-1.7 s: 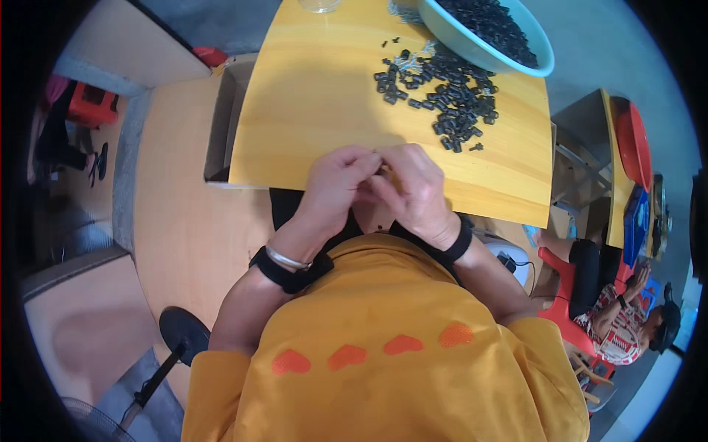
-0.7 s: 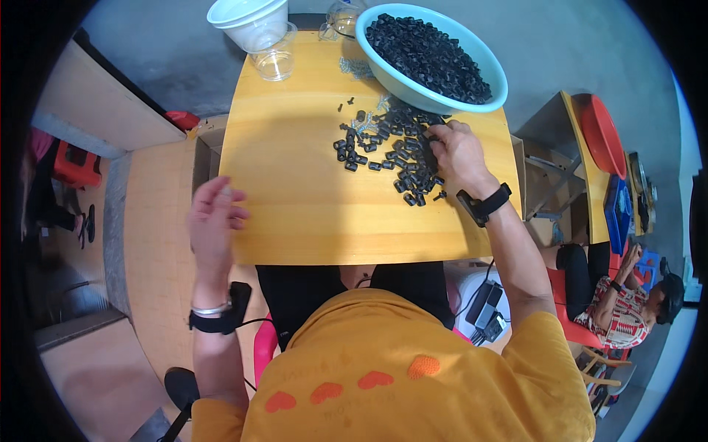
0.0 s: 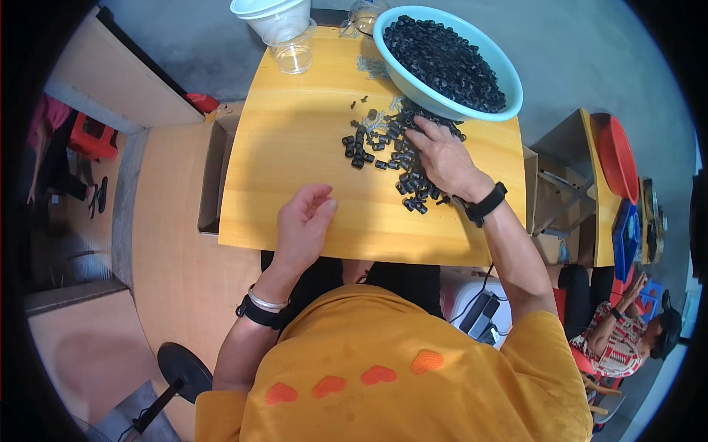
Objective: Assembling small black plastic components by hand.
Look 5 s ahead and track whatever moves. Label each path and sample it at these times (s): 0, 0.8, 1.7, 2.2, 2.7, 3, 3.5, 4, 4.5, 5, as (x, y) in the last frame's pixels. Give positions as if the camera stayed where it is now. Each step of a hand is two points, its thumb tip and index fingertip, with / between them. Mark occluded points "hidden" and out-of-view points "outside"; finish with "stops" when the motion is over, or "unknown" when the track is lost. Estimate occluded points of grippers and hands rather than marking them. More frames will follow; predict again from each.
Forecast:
pile of small black plastic parts: (406, 150) (404, 153) (396, 146) (417, 147) (421, 141) (415, 150) stops
right hand: (429, 153)/(412, 132) (425, 143)/(406, 122) (405, 169)/(388, 151) (360, 210)/(356, 161) (375, 203)/(376, 153) (402, 173)/(406, 129) (460, 213)/(460, 207) (432, 211)/(430, 198) (483, 75)/(477, 71) (437, 85)/(429, 64)

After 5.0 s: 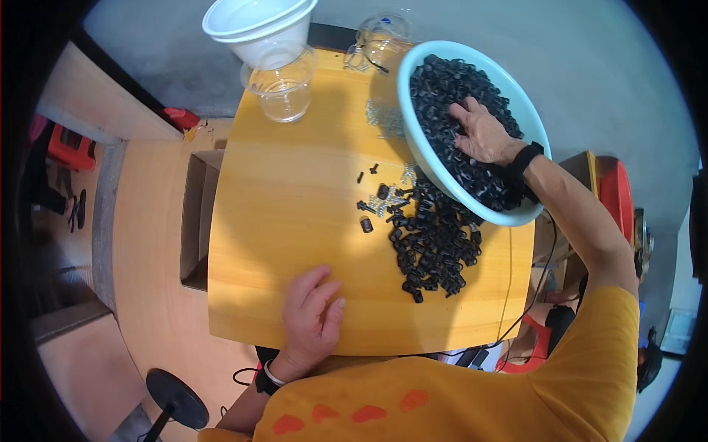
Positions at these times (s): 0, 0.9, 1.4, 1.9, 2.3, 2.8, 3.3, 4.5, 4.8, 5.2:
handful of black plastic parts: hidden (484, 104) (521, 126) (443, 269) (387, 245) (394, 254) hidden hidden hidden hidden
left hand: (339, 300)/(335, 286) (336, 292)/(336, 284) (333, 291)/(335, 284) (357, 301)/(347, 278) (393, 295)/(363, 246) (403, 287)/(374, 236) (395, 280)/(370, 235) (369, 314)/(363, 286) (327, 284)/(311, 258) (316, 286)/(303, 263)
right hand: (455, 140)/(448, 112) (471, 105)/(477, 103) (510, 99)/(507, 105) (431, 253)/(431, 252) (377, 254)/(387, 237) (397, 240)/(395, 220) (445, 227)/(438, 229) (426, 310)/(426, 304) (431, 285)/(435, 282) (379, 147)/(376, 142)

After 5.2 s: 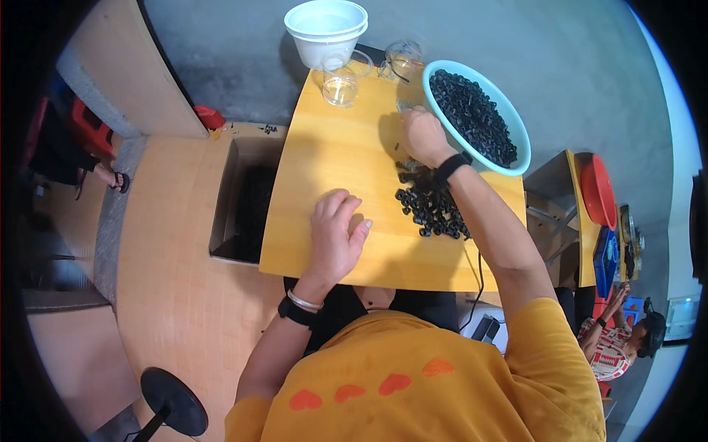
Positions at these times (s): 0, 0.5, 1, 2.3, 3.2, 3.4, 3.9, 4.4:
tangle of small metal springs: hidden hidden (390, 117) (417, 244) (423, 243) (420, 240) (422, 245) (424, 258)
left hand: (365, 223)/(358, 201) (370, 233)/(364, 212) (370, 229)/(365, 211) (409, 238)/(411, 238) (420, 238)/(420, 242) (417, 236)/(418, 238) (418, 240)/(422, 235) (423, 250)/(420, 226)
right hand: (409, 129)/(406, 127) (404, 112)/(402, 110) (389, 123)/(390, 121) (424, 246)/(420, 237) (429, 245)/(426, 249) (425, 245)/(420, 249) (428, 243)/(420, 242) (429, 255)/(424, 249)

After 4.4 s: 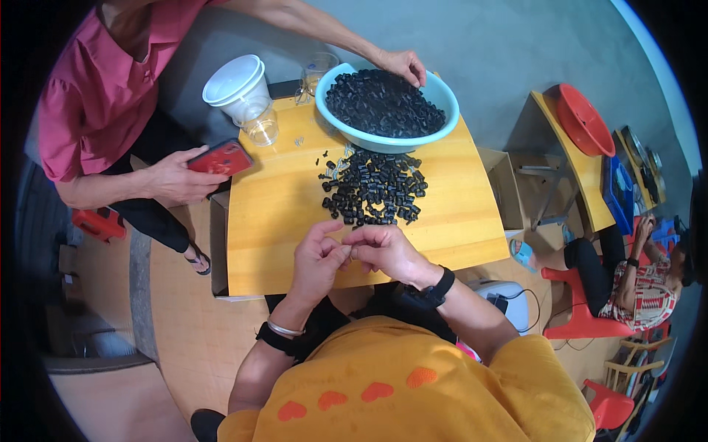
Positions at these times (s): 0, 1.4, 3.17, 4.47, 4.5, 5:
tangle of small metal springs: (351, 252) (369, 239) (369, 253) (371, 212) (369, 213) (338, 250)
left hand: (347, 245)/(341, 225) (364, 234)/(368, 239) (347, 235)/(360, 247) (321, 189)/(323, 196) (321, 189)/(323, 197) (337, 254)/(337, 243)
right hand: (352, 248)/(346, 245) (378, 239)/(373, 239) (376, 252)/(377, 249) (374, 209)/(380, 213) (372, 211)/(379, 215) (340, 245)/(349, 257)

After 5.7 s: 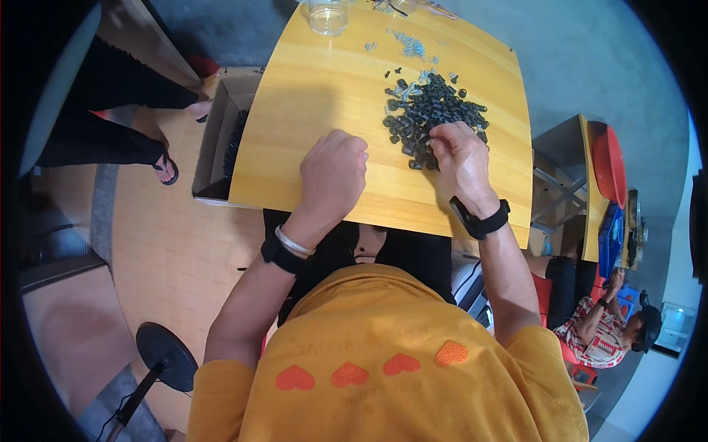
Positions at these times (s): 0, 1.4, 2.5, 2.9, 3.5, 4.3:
black plastic barrel housing: hidden (357, 169) (318, 146) (364, 170) (371, 190) (377, 188)
small metal spring: hidden (359, 128) (334, 114) (367, 173) (373, 192) (380, 190)
left hand: (361, 152)/(361, 152) (354, 176)/(354, 170) (323, 151)/(324, 141) (363, 179)/(366, 166) (376, 196)/(378, 189) (375, 195)/(379, 190)
right hand: (435, 144)/(435, 138) (411, 147)/(414, 147) (349, 123)/(351, 124) (375, 165)/(371, 166) (377, 187)/(381, 187) (397, 175)/(383, 187)

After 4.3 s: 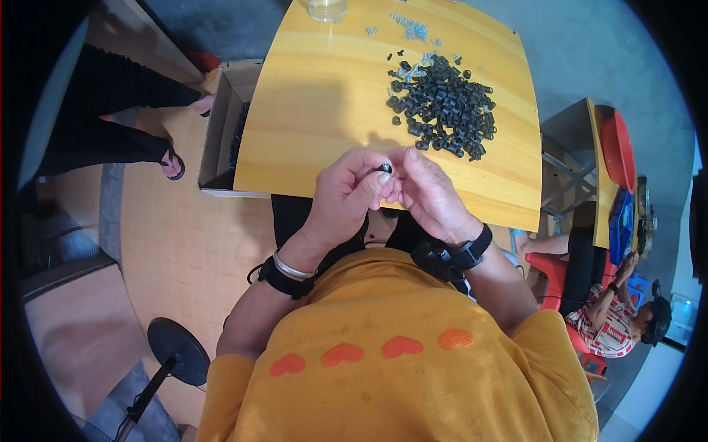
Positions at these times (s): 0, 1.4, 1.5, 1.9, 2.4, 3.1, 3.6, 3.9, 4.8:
black plastic barrel housing: (384, 168) (377, 168) (377, 167) (375, 167) (400, 164) (395, 176) (371, 164) (372, 161) (395, 161)
small black plastic cap: hidden hidden hidden hidden hidden hidden hidden (425, 130) (417, 143)
left hand: (382, 175)/(387, 169) (376, 170)/(383, 170) (377, 170)/(384, 169) (373, 173)/(381, 168) (397, 167)/(402, 165) (389, 177)/(394, 176) (368, 166)/(374, 163) (368, 163)/(374, 160) (390, 164)/(395, 158)
right hand: (404, 154)/(390, 167) (389, 169)/(390, 170) (390, 167)/(389, 169) (391, 161)/(388, 166) (534, 167)/(547, 161) (504, 173)/(504, 166) (460, 94)/(457, 90) (432, 131)/(430, 126) (426, 142)/(414, 131)

